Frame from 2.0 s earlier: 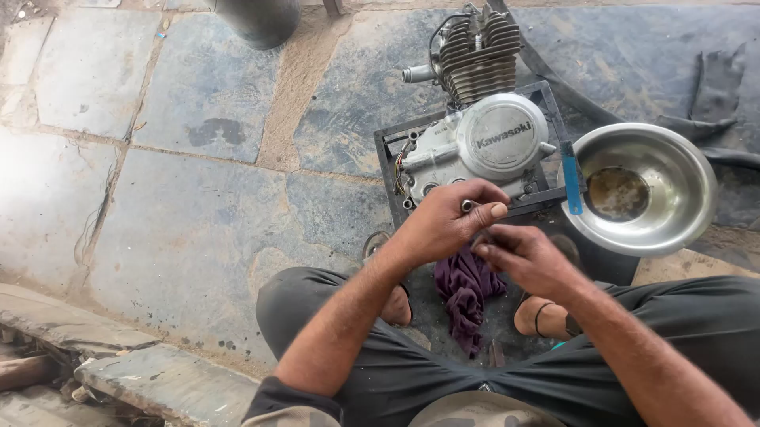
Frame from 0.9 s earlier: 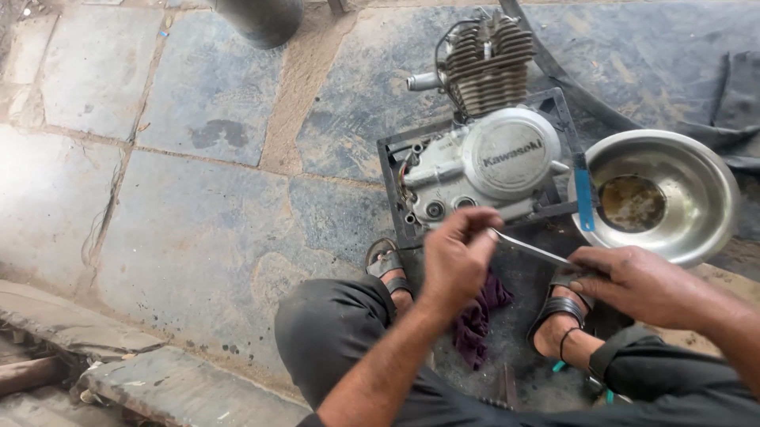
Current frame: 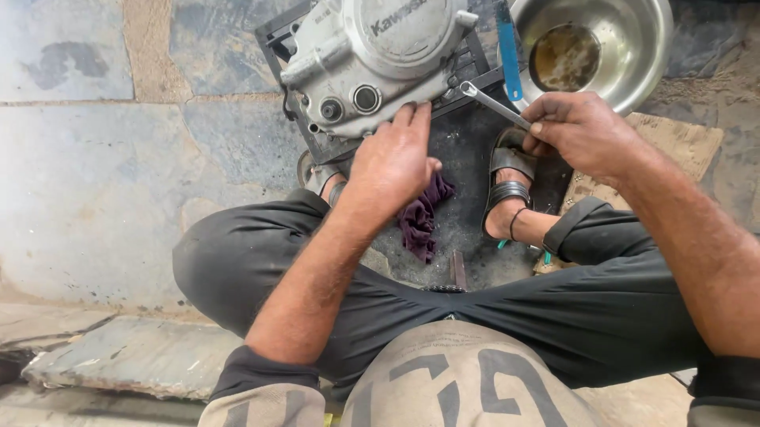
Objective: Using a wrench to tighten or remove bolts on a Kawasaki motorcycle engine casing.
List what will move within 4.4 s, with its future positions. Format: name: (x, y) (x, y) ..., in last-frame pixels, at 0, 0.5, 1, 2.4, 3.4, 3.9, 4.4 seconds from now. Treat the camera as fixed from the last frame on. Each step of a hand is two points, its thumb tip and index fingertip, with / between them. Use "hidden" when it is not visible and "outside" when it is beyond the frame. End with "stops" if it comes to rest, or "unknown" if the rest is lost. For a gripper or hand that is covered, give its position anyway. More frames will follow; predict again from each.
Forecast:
silver ring wrench: (530, 126) (521, 118) (538, 97) (540, 84) (533, 76) (533, 57) (526, 108)
left hand: (438, 168)/(420, 101) (433, 181)/(415, 100) (430, 166)/(434, 82) (441, 162)/(457, 77) (450, 158)/(458, 83) (451, 157)/(455, 84) (455, 159)/(465, 78)
right hand: (533, 127)/(521, 128) (525, 117)/(515, 118) (543, 92)/(543, 101) (503, 80)/(497, 88) (478, 77)/(479, 76) (470, 80)/(481, 76) (483, 95)/(472, 99)

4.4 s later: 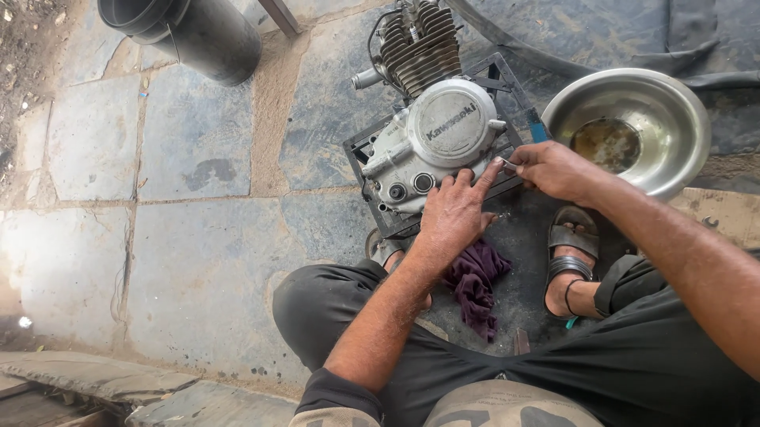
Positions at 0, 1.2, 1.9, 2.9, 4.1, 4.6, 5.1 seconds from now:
silver ring wrench: (558, 181) (562, 146) (552, 190) (523, 213) (557, 166) (545, 153) (531, 155)
right hand: (517, 172)/(510, 176) (511, 153)/(509, 153) (514, 174)/(508, 169) (500, 179)/(498, 183) (518, 166)/(513, 163) (515, 150)/(523, 153) (520, 153)/(535, 154)

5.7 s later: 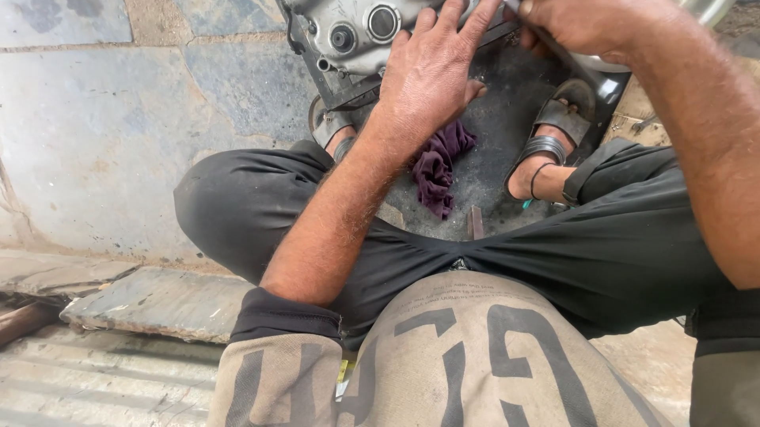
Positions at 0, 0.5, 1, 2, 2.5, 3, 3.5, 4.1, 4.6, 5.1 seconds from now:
silver ring wrench: (556, 46) (551, 20) outside outside (530, 69) outside (515, 78) (510, 88) outside (546, 58)
left hand: (476, 92)/outside (477, 94)/outside (473, 93)/outside (473, 103)/outside (472, 104)/outside (473, 102)/outside (472, 102)/outside (468, 103)/(480, 3) stops

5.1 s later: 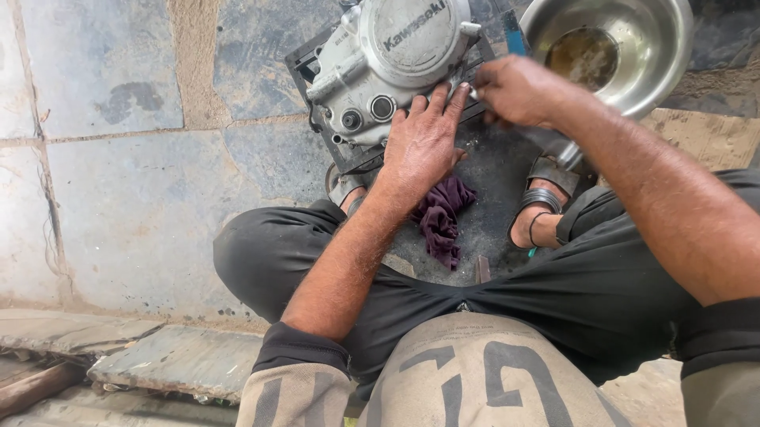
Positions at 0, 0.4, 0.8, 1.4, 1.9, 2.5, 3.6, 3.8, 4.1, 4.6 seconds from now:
silver ring wrench: (520, 122) (552, 61) (544, 77) (543, 48) (543, 100) (544, 91) (518, 123) (541, 77) (537, 78) (538, 89)
left hand: (461, 160)/(462, 83) (465, 160)/(463, 78) (459, 161)/(467, 83) (460, 161)/(465, 82) (463, 162)/(468, 82) (461, 162)/(465, 83) (461, 163)/(462, 80) (460, 161)/(463, 80) (460, 162)/(464, 82) (467, 161)/(454, 66)
right hand: (480, 94)/(478, 91) (492, 75)/(485, 73) (491, 83)/(486, 81) (486, 72)/(486, 71) (488, 90)/(483, 89) (485, 89)/(481, 84) (483, 102)/(476, 101) (488, 81)/(484, 75) (487, 80)/(482, 76) (486, 86)/(477, 84)

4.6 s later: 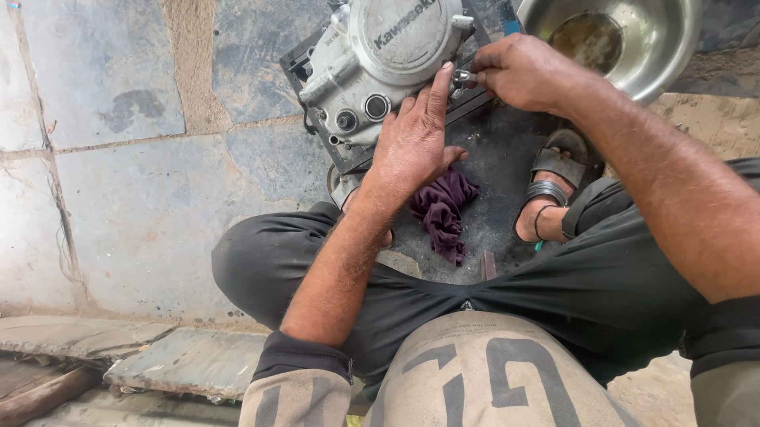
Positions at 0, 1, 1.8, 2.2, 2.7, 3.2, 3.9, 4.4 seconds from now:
silver ring wrench: (532, 82) (539, 59) (528, 63) (533, 63) (537, 54) (537, 74) (513, 115) (539, 52)
left hand: (462, 159)/(444, 64) (456, 157)/(457, 77) stops

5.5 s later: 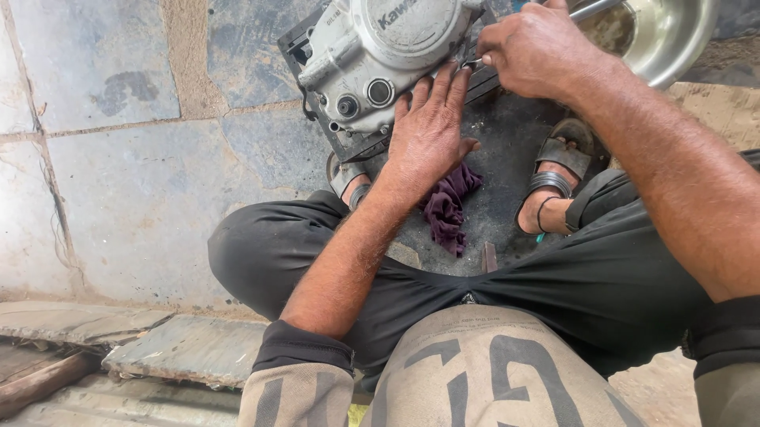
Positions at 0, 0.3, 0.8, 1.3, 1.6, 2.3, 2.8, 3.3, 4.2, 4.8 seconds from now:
silver ring wrench: (549, 30) (551, 41) (555, 50) (544, 33) (521, 106) (538, 29) (554, 55) (517, 122) (531, 104) (547, 54)
left hand: (473, 151)/(463, 66) (469, 149)/(464, 62) (474, 150)/(466, 62) (478, 151)/(464, 66) (471, 149)/(464, 62) (471, 149)/(465, 62) (479, 147)/(463, 51) (471, 151)/(467, 63) stops
right hand: (490, 57)/(486, 53) (490, 57)/(487, 47) (489, 63)/(485, 55) (490, 58)/(484, 52) (482, 72)/(476, 69) (493, 53)/(488, 46) (495, 63)/(489, 57) (482, 77)/(476, 78) (486, 85)/(483, 81) (483, 62)/(486, 53)

